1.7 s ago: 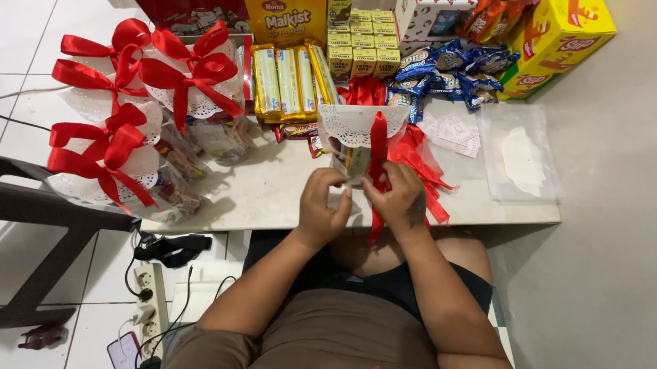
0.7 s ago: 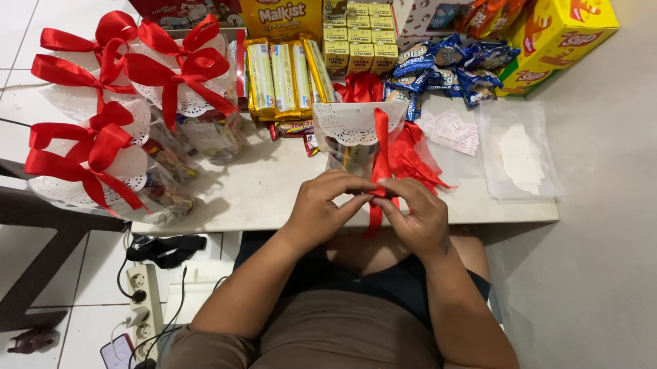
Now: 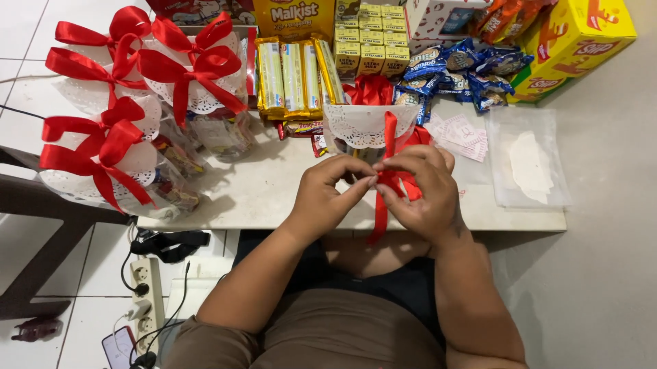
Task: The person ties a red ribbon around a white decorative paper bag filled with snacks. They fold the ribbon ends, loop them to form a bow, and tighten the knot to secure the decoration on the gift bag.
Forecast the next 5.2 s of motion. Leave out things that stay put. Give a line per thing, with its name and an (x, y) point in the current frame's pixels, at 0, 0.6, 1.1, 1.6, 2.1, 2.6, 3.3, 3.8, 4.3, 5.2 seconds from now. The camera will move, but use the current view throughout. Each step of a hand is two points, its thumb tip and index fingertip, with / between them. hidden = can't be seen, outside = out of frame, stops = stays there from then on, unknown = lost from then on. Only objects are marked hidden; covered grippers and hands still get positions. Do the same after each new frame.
red satin ribbon: (388, 164) (386, 164) (383, 165) (381, 170) (381, 168) (382, 170) (381, 177) (382, 174) (381, 181) (381, 171)
left hand: (373, 180)/(374, 175) (368, 170)/(371, 160) (366, 165)/(368, 156) (364, 165)/(368, 156) (363, 169)/(367, 158) (368, 170)/(369, 160) stops
right hand: (375, 180)/(383, 163) (378, 167)/(378, 157) (377, 162)/(375, 161) (379, 159)/(370, 167) (375, 173)/(373, 154) (376, 162)/(376, 159) (378, 158)/(371, 167) (377, 162)/(374, 160) (376, 159)/(373, 166) (372, 171)/(371, 163)

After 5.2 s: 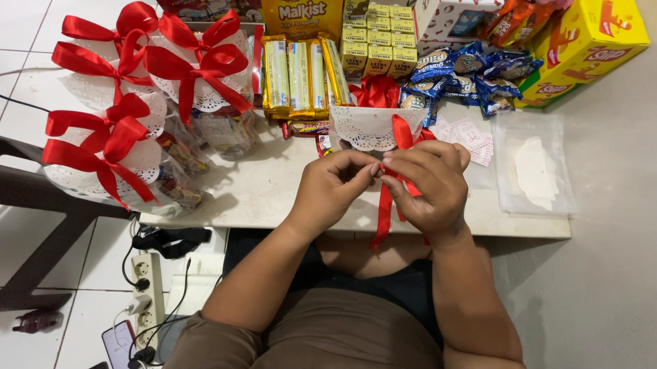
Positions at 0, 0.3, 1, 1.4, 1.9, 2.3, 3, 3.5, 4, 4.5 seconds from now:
clear snack bag with white doily top: (373, 134) (373, 134) (373, 134) (373, 134) (373, 134) (373, 134) (375, 146) (373, 152) (371, 157) (374, 162)
red satin ribbon: (389, 172) (389, 176) (389, 172) (385, 182) (387, 175) (391, 167) (407, 156) (404, 158) stops
left hand: (376, 170)/(378, 165) (377, 167)/(381, 162) (374, 162)/(379, 158) (373, 164)/(377, 163) (374, 162)/(378, 159) (359, 127)/(333, 90) (382, 137)/(374, 125) (380, 146)/(378, 137) (374, 150)/(379, 142) (377, 148)/(381, 136)
right hand: (381, 172)/(380, 164) (385, 163)/(385, 162) (382, 157)/(384, 155) (371, 158)/(376, 157) (379, 154)/(380, 155) (390, 139)/(392, 142) (391, 131)/(393, 133) (388, 133)/(390, 135) (389, 133)/(389, 141) (385, 136)/(388, 141)

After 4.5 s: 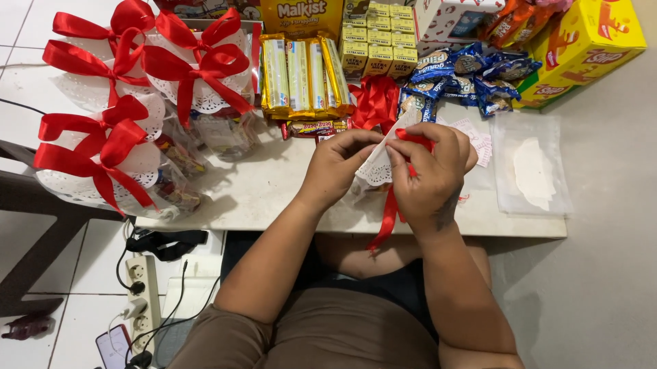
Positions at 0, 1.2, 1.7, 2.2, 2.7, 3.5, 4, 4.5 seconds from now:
clear snack bag with white doily top: (377, 164) (381, 173) (384, 164) (383, 170) (384, 162) (404, 135) (387, 161) (389, 159)
red satin ribbon: (407, 164) (365, 141) (394, 190) (384, 173) (398, 166) (386, 132) (381, 163) (380, 164)
left hand: (378, 149)/(382, 136) (305, 135)/(307, 130) (352, 203)/(378, 191) (350, 144)/(350, 120) (358, 148)/(350, 130) (343, 200)/(344, 217) (358, 140)/(355, 117) (371, 149)/(370, 140)
right hand: (387, 138)/(391, 143) (396, 138)/(393, 134) (363, 191)/(395, 161) (427, 163)/(413, 154) (438, 145)/(423, 156) (469, 118)/(453, 118) (440, 140)/(422, 142) (410, 119)/(396, 112)

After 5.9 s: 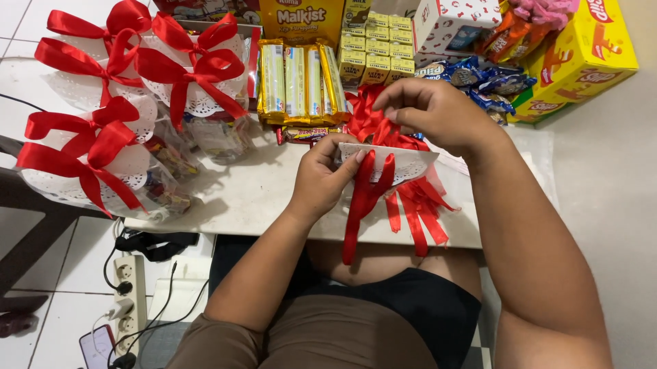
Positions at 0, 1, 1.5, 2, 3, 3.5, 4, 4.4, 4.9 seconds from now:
clear snack bag with white doily top: (382, 172) (369, 152) stops
red satin ribbon: (370, 184) (361, 171) (363, 172) (364, 172) (365, 172) (358, 172) (361, 176) stops
left hand: (363, 156)/(361, 145) (354, 138)/(352, 129) (359, 142)/(356, 133) (358, 140)/(356, 131) (355, 143)/(354, 137) (351, 193)/(336, 183) (349, 196)/(346, 195) stops
right hand: (392, 119)/(377, 108) (380, 177)/(382, 169) (375, 163)/(388, 161) (373, 195)/(385, 189) (381, 190)/(393, 181) (365, 199)/(370, 194) stops

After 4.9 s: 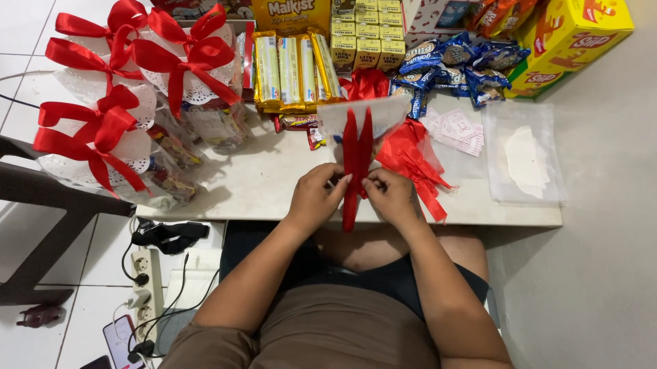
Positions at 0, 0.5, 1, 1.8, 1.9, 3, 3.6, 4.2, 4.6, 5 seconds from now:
red satin ribbon: (356, 159) (359, 162) (357, 162) (363, 177) (363, 177) (362, 161) (366, 166) (372, 153) (369, 118) (358, 109)
left hand: (346, 177)/(345, 174) (355, 185)/(356, 183) (348, 185)/(343, 168) (358, 178)/(363, 184) (359, 179)/(364, 184) (361, 177)/(368, 171) (355, 175)/(362, 170) (350, 176)/(355, 170) (354, 190)/(356, 177) (359, 162)/(362, 162)
right hand: (364, 184)/(366, 178) (365, 192)/(360, 180) (370, 193)/(373, 184) (368, 195)/(370, 188) (374, 187)/(375, 180) (371, 172)/(369, 166) (396, 168)/(374, 188) (374, 153)/(386, 151) (381, 82)/(377, 74) (378, 40)/(367, 35)

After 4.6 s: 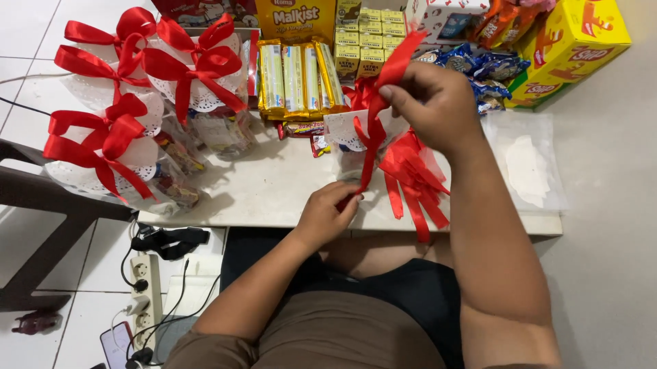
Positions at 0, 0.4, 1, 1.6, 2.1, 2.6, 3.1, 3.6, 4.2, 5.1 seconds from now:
red satin ribbon: (374, 131) (364, 123) (364, 124) (363, 119) (364, 117) (365, 122) (365, 121) (362, 122) (377, 132) (382, 137)
left hand: (358, 200)/(360, 187) (363, 173)/(366, 173) (362, 169)/(365, 172) (364, 166)/(364, 164) (365, 173)/(362, 172) (368, 172)/(364, 170) (366, 172)/(363, 172) (347, 177)/(358, 161) (378, 133)/(382, 131) (381, 141)/(377, 143)
right hand: (386, 97)/(383, 90) (385, 58)/(374, 53) (362, 111)/(347, 87) (377, 101)/(366, 59) (382, 90)/(381, 36) (367, 105)/(361, 92) (371, 99)/(364, 85) (390, 98)/(386, 77) (382, 148)/(391, 133) (400, 143)/(394, 146)

